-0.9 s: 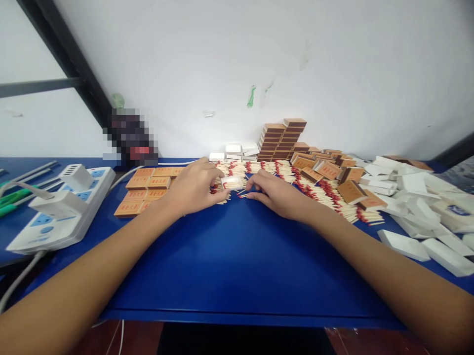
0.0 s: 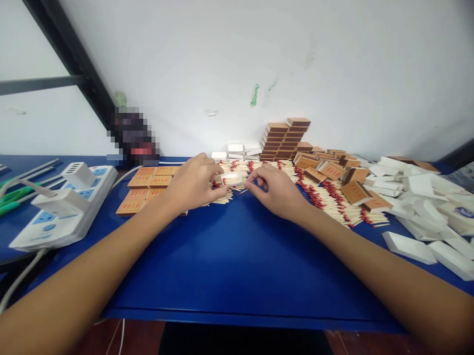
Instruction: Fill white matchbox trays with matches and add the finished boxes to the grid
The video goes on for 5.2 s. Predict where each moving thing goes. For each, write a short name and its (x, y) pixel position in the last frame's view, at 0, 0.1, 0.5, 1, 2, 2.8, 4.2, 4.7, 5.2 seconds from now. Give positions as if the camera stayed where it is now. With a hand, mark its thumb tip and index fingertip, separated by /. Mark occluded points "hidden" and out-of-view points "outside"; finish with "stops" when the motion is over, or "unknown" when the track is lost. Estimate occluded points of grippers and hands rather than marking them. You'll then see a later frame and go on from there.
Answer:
white matchbox tray: (233, 178) (228, 177) (230, 179) (230, 177) (242, 188) (227, 174) (234, 183) (228, 177) (230, 177)
red-tipped match: hidden hidden hidden (245, 198) (245, 184) hidden hidden hidden hidden
left hand: (228, 186)/(217, 184) (225, 183)/(214, 183) (226, 185)/(217, 184) (228, 184)/(218, 183) (235, 195)/(230, 188) (223, 181)/(215, 177) (230, 190)/(223, 184) (225, 183)/(215, 184) (225, 184)/(218, 181)
right hand: (247, 183)/(250, 186) (241, 187)/(244, 189) (241, 189)/(244, 194) (252, 196)/(255, 200) (254, 183)/(256, 187) (245, 190)/(247, 192) (252, 182)/(251, 185) (249, 187)/(249, 191) (246, 190)/(246, 191)

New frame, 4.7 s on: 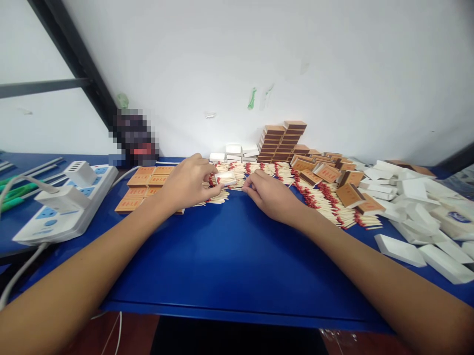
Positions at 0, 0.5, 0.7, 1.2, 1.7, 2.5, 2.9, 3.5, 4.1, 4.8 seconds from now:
white matchbox tray: (225, 178) (226, 179) (226, 179) (235, 191) (226, 179) (226, 178) (228, 183) (221, 172) (224, 175) (235, 189)
left hand: (222, 184)/(212, 185) (222, 185)/(215, 182) (221, 186)/(211, 186) (229, 195)/(224, 188) (222, 185)/(215, 183) (221, 184)/(216, 180) (225, 190)/(218, 187) (217, 179)/(210, 177) (220, 181)/(215, 177) (228, 194)/(226, 186)
right hand: (245, 188)/(246, 192) (243, 192)/(243, 192) (244, 191)/(245, 194) (247, 182)/(245, 186) (244, 189)/(244, 190) (243, 188)/(242, 191) (254, 179)/(253, 183) (234, 197)/(234, 199) (219, 206)/(221, 205) (241, 185)/(242, 187)

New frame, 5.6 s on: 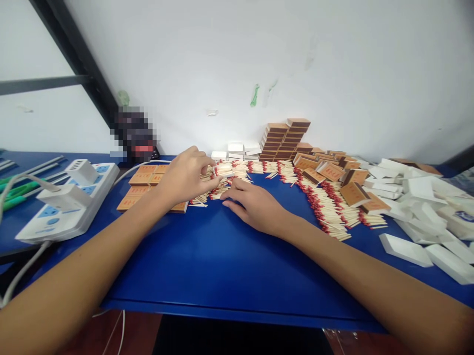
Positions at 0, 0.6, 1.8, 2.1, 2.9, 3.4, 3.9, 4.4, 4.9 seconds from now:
white matchbox tray: (224, 170) (225, 170) (224, 168) (226, 170) (227, 171) (228, 178) (236, 185) (224, 170) (225, 171)
left hand: (219, 176)/(214, 174) (219, 177)/(214, 175) (219, 176)/(214, 173) (220, 177)/(215, 176) (221, 179)/(217, 176) (223, 184)/(216, 182) (229, 190)/(226, 183) (219, 177)/(214, 173) (220, 177)/(215, 172)
right hand: (226, 202)/(221, 202) (226, 202)/(225, 204) (231, 196)/(227, 196) (227, 200)/(223, 202) (228, 200)/(228, 202) (239, 186)/(240, 189) (243, 180)/(244, 183) (227, 200)/(220, 199) (227, 199)/(221, 199)

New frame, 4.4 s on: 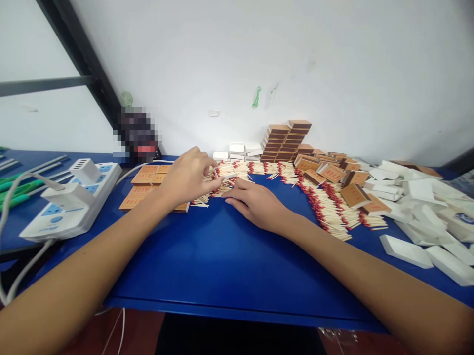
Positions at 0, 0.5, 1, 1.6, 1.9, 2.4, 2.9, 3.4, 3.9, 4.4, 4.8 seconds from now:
white matchbox tray: (225, 171) (226, 171) (226, 172) (239, 189) (236, 186) (225, 171) (225, 172) (226, 173) (235, 186) (225, 171) (226, 173)
red-tipped match: hidden (221, 204) (223, 205) (238, 184) hidden hidden hidden hidden hidden hidden hidden
red-tipped match: hidden hidden hidden hidden hidden (220, 199) (220, 199) (226, 199) (235, 181) hidden hidden
left hand: (221, 178)/(215, 173) (221, 178)/(216, 172) (222, 179)/(216, 175) (232, 194)/(230, 187) (230, 192)/(228, 185) (219, 177)/(214, 175) (221, 178)/(216, 174) (220, 180)/(215, 178) (229, 191)/(226, 185) (219, 178)/(213, 174) (220, 179)/(215, 175)
right hand: (228, 200)/(221, 199) (228, 200)/(222, 199) (230, 202)/(230, 204) (242, 184)/(243, 186) (242, 186)/(241, 188) (229, 200)/(223, 198) (228, 200)/(221, 198) (235, 195)/(234, 198) (240, 184)/(240, 187) (232, 196)/(226, 197) (232, 198)/(232, 201)

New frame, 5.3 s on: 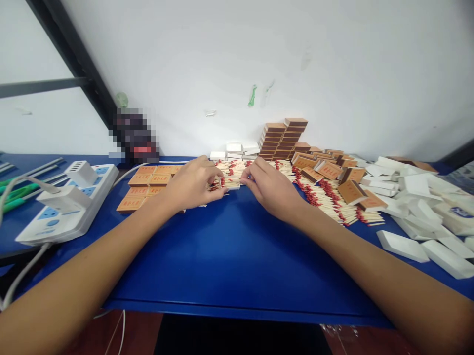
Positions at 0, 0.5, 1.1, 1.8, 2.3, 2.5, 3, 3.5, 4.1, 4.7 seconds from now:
white matchbox tray: (231, 182) (230, 180) (225, 174) (237, 192) (240, 200) stops
left hand: (226, 188)/(219, 185) (226, 185)/(220, 182) (219, 180)/(213, 178) (231, 196)/(227, 192) (236, 206)/(230, 200) (235, 206)/(231, 200) (235, 206)/(231, 200) (235, 207)/(231, 199) (236, 206)/(225, 202) (236, 206)/(224, 202)
right hand: (243, 180)/(243, 182) (240, 182)/(238, 185) (230, 196)/(224, 197) (242, 186)/(238, 187) (244, 192)/(246, 195) (252, 195)/(254, 198) (249, 193)/(251, 197) (251, 192)/(245, 196) (249, 194)/(240, 196) (244, 196)/(238, 199)

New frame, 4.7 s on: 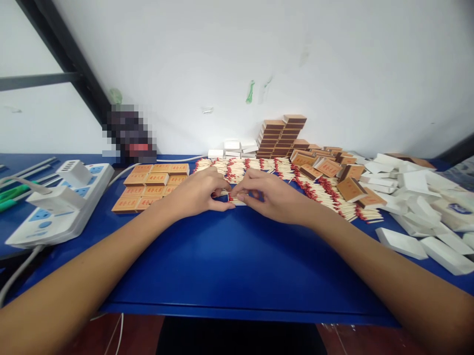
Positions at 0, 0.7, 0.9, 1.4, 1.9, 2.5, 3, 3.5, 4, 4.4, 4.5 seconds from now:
orange-brown matchbox sleeve: (311, 172) (311, 172) (311, 172) (311, 172) (311, 172) (311, 172) (310, 169) (304, 159) (261, 190) stops
left hand: (234, 206)/(222, 202) (232, 206)/(222, 202) (233, 206)/(223, 202) (232, 206)/(222, 202) (235, 207)/(226, 201) (235, 208)/(231, 200) (235, 205)/(230, 197) (234, 200)/(229, 193) (232, 199)/(232, 186) stops
right hand: (241, 195)/(236, 199) (246, 195)/(233, 202) (243, 195)/(242, 196) (241, 195)/(248, 199) (259, 170)/(264, 176) (296, 125)/(296, 128) (308, 169)/(316, 171) (294, 169)/(300, 165) (259, 199)/(258, 191) (255, 196)/(254, 187) (255, 196)/(254, 187)

